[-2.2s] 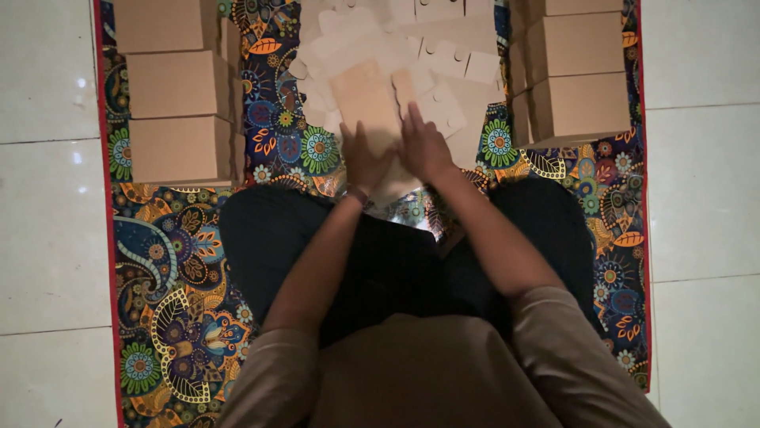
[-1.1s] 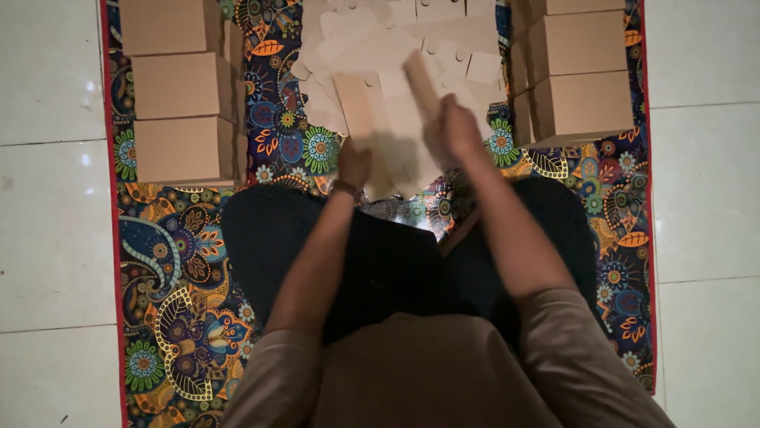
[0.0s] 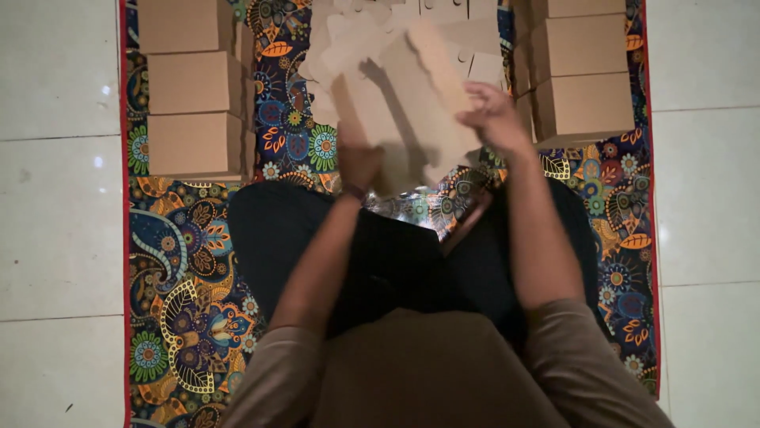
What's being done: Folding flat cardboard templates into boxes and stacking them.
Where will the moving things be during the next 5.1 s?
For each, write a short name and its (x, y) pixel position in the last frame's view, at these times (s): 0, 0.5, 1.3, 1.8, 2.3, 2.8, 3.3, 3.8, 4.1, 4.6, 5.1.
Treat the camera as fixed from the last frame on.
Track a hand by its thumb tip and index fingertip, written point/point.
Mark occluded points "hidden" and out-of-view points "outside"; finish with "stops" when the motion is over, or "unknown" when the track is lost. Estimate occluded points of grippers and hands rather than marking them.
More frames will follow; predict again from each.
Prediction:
brown cardboard box template: (401, 109) (377, 80) (378, 83) (390, 87) (392, 96) (390, 88) (393, 130) (391, 131) (393, 134) (394, 140) (399, 149)
left hand: (387, 141)/(368, 128) (372, 142)/(369, 142) (378, 133)/(373, 132) (369, 150)/(358, 112) (393, 148)/(395, 137) (407, 145)/(391, 126) (366, 135)/(352, 126) (387, 143)/(374, 135) (361, 125)/(358, 136) (365, 137)/(349, 125) (381, 148)/(362, 114)
right hand: (461, 117)/(471, 84) (424, 119)/(435, 116) (436, 131)/(432, 102) (426, 114)/(414, 104) (399, 146)/(399, 127) (403, 148)/(401, 126) (419, 132)/(444, 96) (414, 143)/(415, 129) (429, 123)/(436, 124) (437, 141)/(451, 98) (421, 110)/(425, 110)

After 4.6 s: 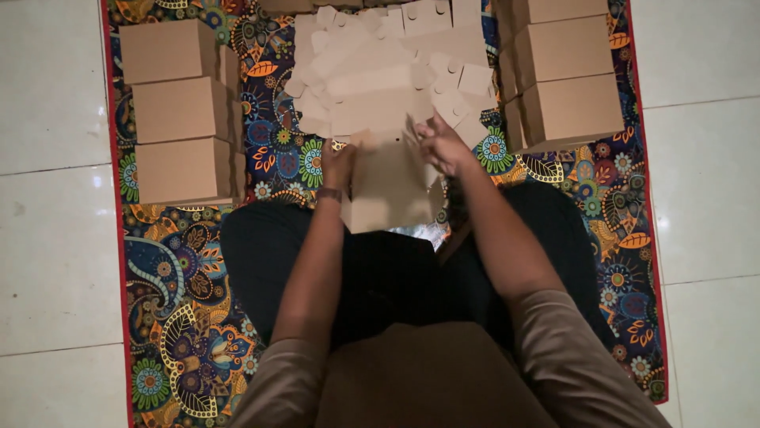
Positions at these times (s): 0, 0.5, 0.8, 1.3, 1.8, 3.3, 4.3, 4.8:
brown cardboard box template: (382, 149) (387, 158) (387, 165) (388, 157) (396, 116) (391, 111) stops
left hand: (355, 148)/(338, 136) (370, 158)/(349, 126) (374, 161)/(365, 139) (383, 162)/(360, 141) (377, 147)/(341, 125) (374, 175)/(364, 161) stops
right hand: (424, 147)/(435, 105) (404, 119)/(410, 118) (418, 162)/(403, 136) (408, 149)/(406, 139) (430, 113)/(450, 77) (379, 173)/(380, 179) (381, 171)/(383, 174) (376, 173)/(382, 173)

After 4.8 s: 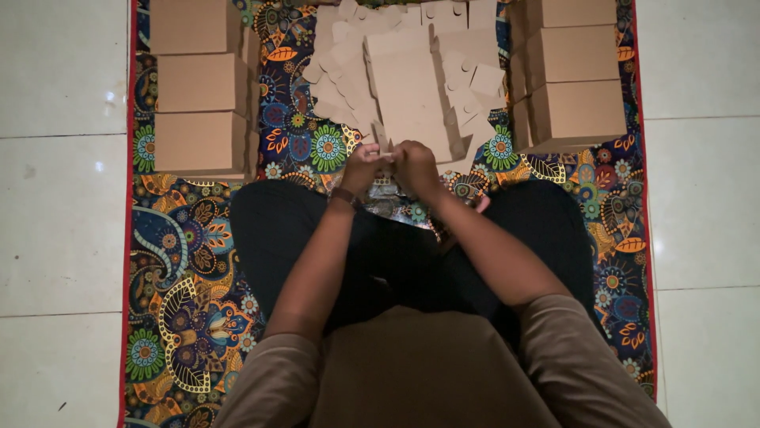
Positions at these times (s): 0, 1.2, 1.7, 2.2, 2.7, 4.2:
brown cardboard box template: (408, 96) (408, 103) (384, 91) (381, 92) (372, 96) (373, 91)
left hand: (390, 158)/(377, 144) (406, 164)/(394, 161) (347, 150)/(344, 133) (418, 178)/(412, 176) (395, 155)/(389, 162) (395, 157)/(398, 149)
right hand: (388, 157)/(394, 157) (394, 166)/(383, 163) (428, 149)/(441, 112) (418, 168)/(415, 166) (422, 155)/(427, 156) (404, 153)/(407, 157)

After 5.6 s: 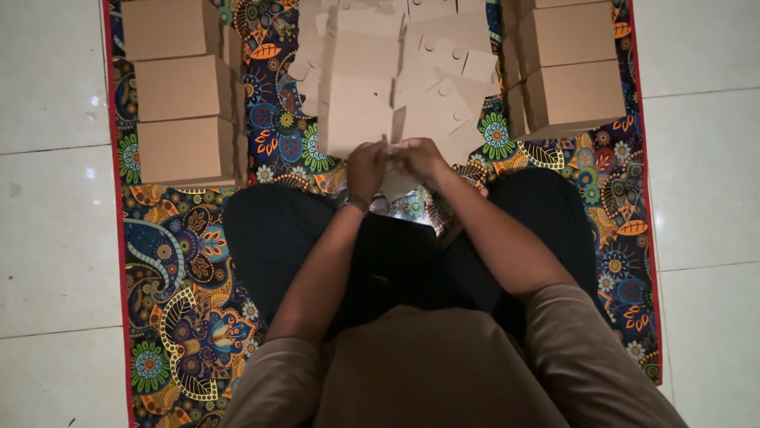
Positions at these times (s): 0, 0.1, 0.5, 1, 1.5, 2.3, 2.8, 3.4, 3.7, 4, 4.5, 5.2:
brown cardboard box template: (361, 88) (361, 89) (360, 88) (361, 89) (360, 91) (368, 85) (414, 106) (424, 119) (415, 124) (420, 122) (418, 124) (412, 126)
left hand: (386, 149)/(388, 149) (385, 151)/(388, 148) (379, 149)/(386, 147) (380, 149)/(389, 141) (393, 152)/(395, 135) (378, 123)/(344, 109) (423, 171)/(410, 126) (387, 143)/(389, 143) (385, 147)/(390, 148) (383, 145)/(385, 151) (388, 148)/(388, 153) (395, 141)/(384, 145)
right hand: (394, 149)/(399, 153) (395, 150)/(399, 154) (391, 154)/(398, 158) (391, 150)/(398, 155) (401, 147)/(398, 147) (420, 146)/(420, 138) (439, 96)/(438, 95) (391, 139)/(387, 145) (394, 144)/(389, 147) (394, 143)/(390, 146) (392, 140)/(392, 150) (380, 147)/(385, 162)

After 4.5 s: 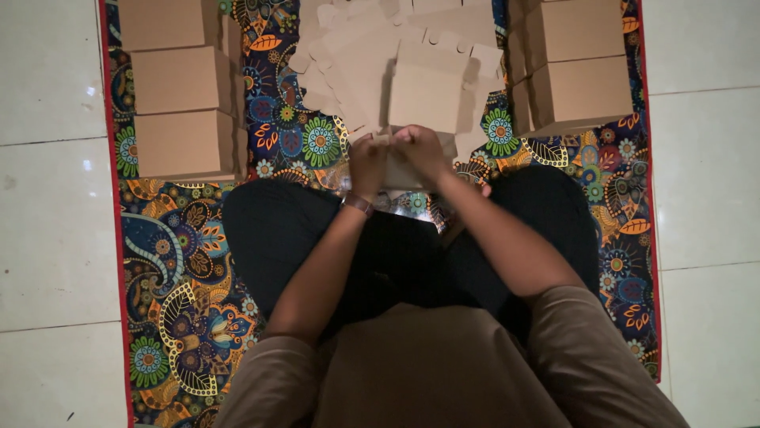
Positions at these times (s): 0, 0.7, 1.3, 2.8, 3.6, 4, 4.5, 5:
brown cardboard box template: (420, 120) (414, 122) (415, 127) (330, 122) (343, 138) (343, 131) (343, 126) (351, 127)
left hand: (389, 144)/(389, 149) (396, 137)/(385, 140) (392, 146)/(388, 153) (360, 125)/(359, 118) (393, 139)/(392, 137) (385, 143)/(383, 133) (380, 153)/(389, 129) (403, 135)/(406, 137)
right hand: (394, 136)/(393, 146) (381, 143)/(386, 158) (383, 148)/(376, 148) (384, 131)/(384, 132) (395, 133)/(400, 140) (392, 138)/(393, 139) (389, 137)/(388, 134) (389, 150)/(392, 146)

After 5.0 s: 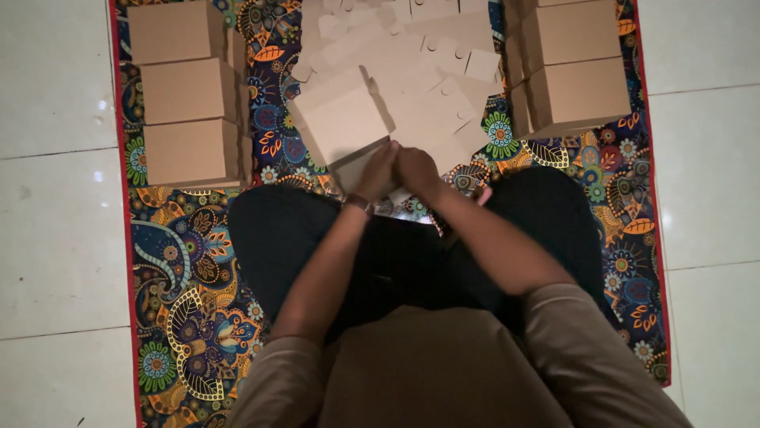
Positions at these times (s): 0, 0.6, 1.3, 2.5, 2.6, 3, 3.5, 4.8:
brown cardboard box template: (353, 136) (359, 131) (393, 138) (400, 139) (403, 140) (409, 144) (407, 144) (348, 149)
left hand: (403, 142)/(406, 143) (332, 114)/(306, 107) (389, 138)/(378, 133) (386, 135)/(369, 123) (390, 135)/(368, 118) (383, 136)/(371, 114) (381, 134)/(376, 119) (381, 131)/(371, 131)
right hand: (391, 157)/(393, 154) (404, 146)/(406, 146) (389, 130)/(393, 127) (387, 135)/(388, 128) (383, 136)/(384, 134) (383, 139)/(384, 139) (386, 133)/(385, 139) (392, 132)/(386, 126)

